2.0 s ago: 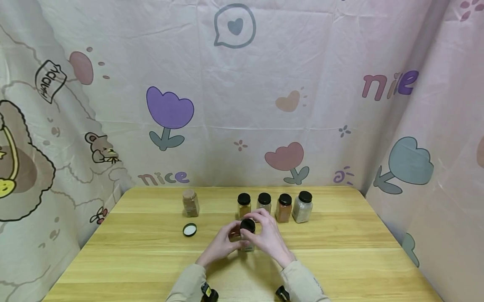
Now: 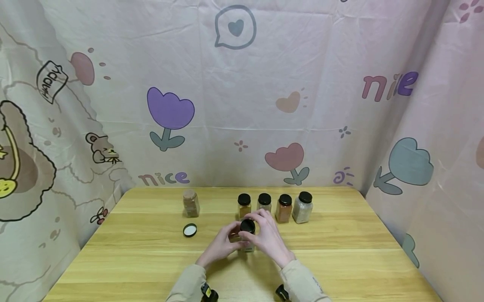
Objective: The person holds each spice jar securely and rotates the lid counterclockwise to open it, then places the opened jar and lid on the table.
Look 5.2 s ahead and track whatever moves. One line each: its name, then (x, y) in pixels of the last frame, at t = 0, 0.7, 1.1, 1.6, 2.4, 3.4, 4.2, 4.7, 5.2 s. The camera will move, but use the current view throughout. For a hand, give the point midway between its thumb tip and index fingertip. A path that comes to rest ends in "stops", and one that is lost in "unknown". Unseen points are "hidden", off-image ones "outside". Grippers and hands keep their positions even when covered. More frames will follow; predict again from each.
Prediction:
black jar lid with white liner: (247, 226) (247, 226) (248, 227) (247, 227) (248, 226) (251, 223) (255, 219) (256, 217) (259, 217)
right hand: (237, 228) (237, 229) (239, 230) (236, 230) (239, 229) (240, 225) (245, 219) (247, 218) (250, 217)

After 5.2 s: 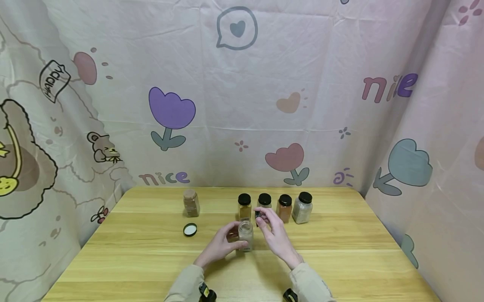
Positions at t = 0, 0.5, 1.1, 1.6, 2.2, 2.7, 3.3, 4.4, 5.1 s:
glass spice jar with grey-beige powder: (246, 237) (243, 236) (237, 232) (230, 226) (223, 219) (218, 212) (217, 207) stops
black jar lid with white liner: (259, 216) (259, 218) (257, 221) (251, 229) (245, 233) (242, 235) (236, 235) (223, 227) (216, 225)
left hand: (242, 237) (240, 235) (234, 232) (226, 226) (218, 218) (213, 211) (210, 204) (196, 206) (192, 209)
right hand: (250, 217) (250, 218) (249, 223) (244, 231) (237, 235) (234, 237) (229, 237) (215, 229) (210, 226)

